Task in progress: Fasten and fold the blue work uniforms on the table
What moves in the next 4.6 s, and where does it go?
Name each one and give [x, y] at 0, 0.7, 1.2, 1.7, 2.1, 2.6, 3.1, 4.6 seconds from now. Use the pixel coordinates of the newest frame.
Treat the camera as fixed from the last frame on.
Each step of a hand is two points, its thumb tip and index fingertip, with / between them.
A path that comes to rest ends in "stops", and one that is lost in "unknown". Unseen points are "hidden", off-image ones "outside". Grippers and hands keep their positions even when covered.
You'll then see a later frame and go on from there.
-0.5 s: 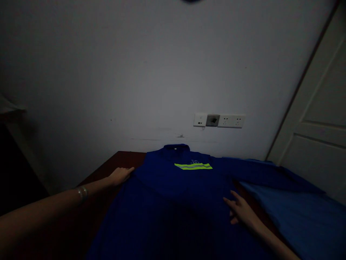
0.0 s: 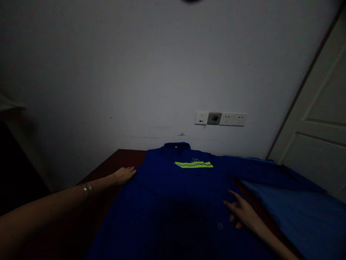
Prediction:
dark blue work shirt with reflective stripe: [177, 201] [177, 197] [178, 189] [178, 188] [179, 188] [180, 191] stops
left hand: [132, 177]/[135, 175] [134, 167]/[134, 170] [146, 153]/[145, 157] unknown
right hand: [224, 200]/[228, 191] [225, 202]/[222, 196] [227, 208]/[221, 199] [232, 213]/[218, 198] [234, 213]/[220, 200] [208, 210]/[206, 192] [208, 214]/[208, 197] [300, 178]/[294, 173]

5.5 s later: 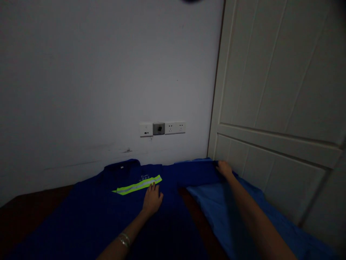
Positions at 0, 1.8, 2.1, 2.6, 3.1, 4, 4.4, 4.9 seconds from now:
dark blue work shirt with reflective stripe: [125, 220] [118, 234] outside outside outside outside outside outside
left hand: [161, 192]/[158, 186] [148, 165]/[152, 166] [90, 167]/[99, 169] [19, 171]/[49, 185] [39, 179]/[43, 192] outside outside outside
right hand: [218, 166]/[218, 165] [177, 112]/[181, 111] [131, 123]/[135, 123] unknown

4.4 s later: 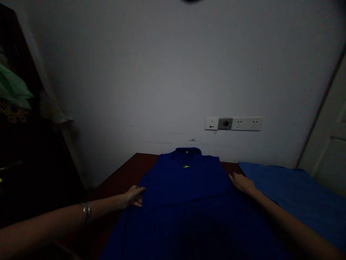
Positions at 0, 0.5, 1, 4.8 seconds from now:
dark blue work shirt with reflective stripe: [189, 207] [189, 208] [188, 207] [181, 222]
left hand: [148, 186]/[145, 192] [147, 189]/[146, 195] [144, 197]/[145, 204] [104, 171]/[104, 176]

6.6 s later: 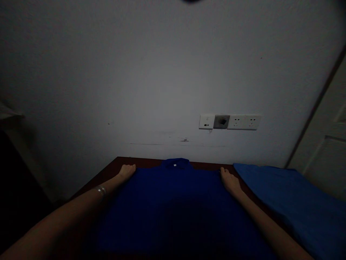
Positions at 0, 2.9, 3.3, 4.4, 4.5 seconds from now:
dark blue work shirt with reflective stripe: [180, 206] [180, 213] [179, 212] [177, 206] [177, 205]
left hand: [135, 170]/[135, 170] [137, 177]/[130, 181] [135, 177]/[130, 178] [159, 169]/[162, 167] [162, 170]/[164, 168]
right hand: [224, 174]/[222, 172] [226, 181]/[228, 177] [224, 177]/[224, 180] [196, 166]/[193, 165] [193, 165]/[191, 165]

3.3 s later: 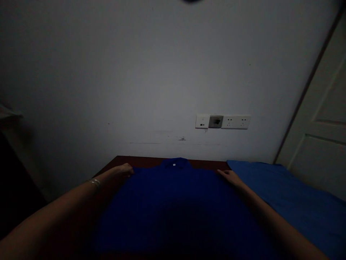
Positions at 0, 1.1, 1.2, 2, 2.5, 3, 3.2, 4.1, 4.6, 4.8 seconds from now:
dark blue work shirt with reflective stripe: [177, 204] [175, 200] [175, 199] [177, 198] [177, 198] [177, 198] [177, 197] stops
left hand: [136, 174]/[130, 174] [159, 167]/[160, 165] [161, 167]/[162, 166] [165, 159]/[164, 160] [165, 161]/[164, 159] [167, 160]/[165, 161] [167, 156]/[166, 157] stops
right hand: [218, 172]/[218, 176] [193, 162]/[190, 162] [190, 162]/[188, 162] [191, 162]/[190, 162] [190, 162]/[191, 160] [184, 161]/[186, 160] [186, 159]/[186, 158] [167, 179]/[164, 176] [173, 169]/[170, 167] [183, 158]/[182, 155]

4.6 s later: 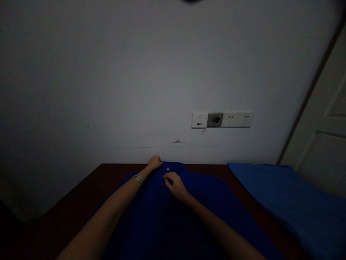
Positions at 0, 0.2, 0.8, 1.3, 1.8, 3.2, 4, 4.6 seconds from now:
dark blue work shirt with reflective stripe: [171, 211] [171, 210] [173, 208] [172, 209] [172, 210] [173, 210] [174, 210] [179, 197]
right hand: [167, 179]/[163, 177] [178, 164]/[178, 161] [179, 165]/[180, 164] [179, 165]/[180, 163] [180, 162]/[182, 158] [200, 182]/[198, 177] [205, 178]/[200, 173] [220, 158]/[213, 150]

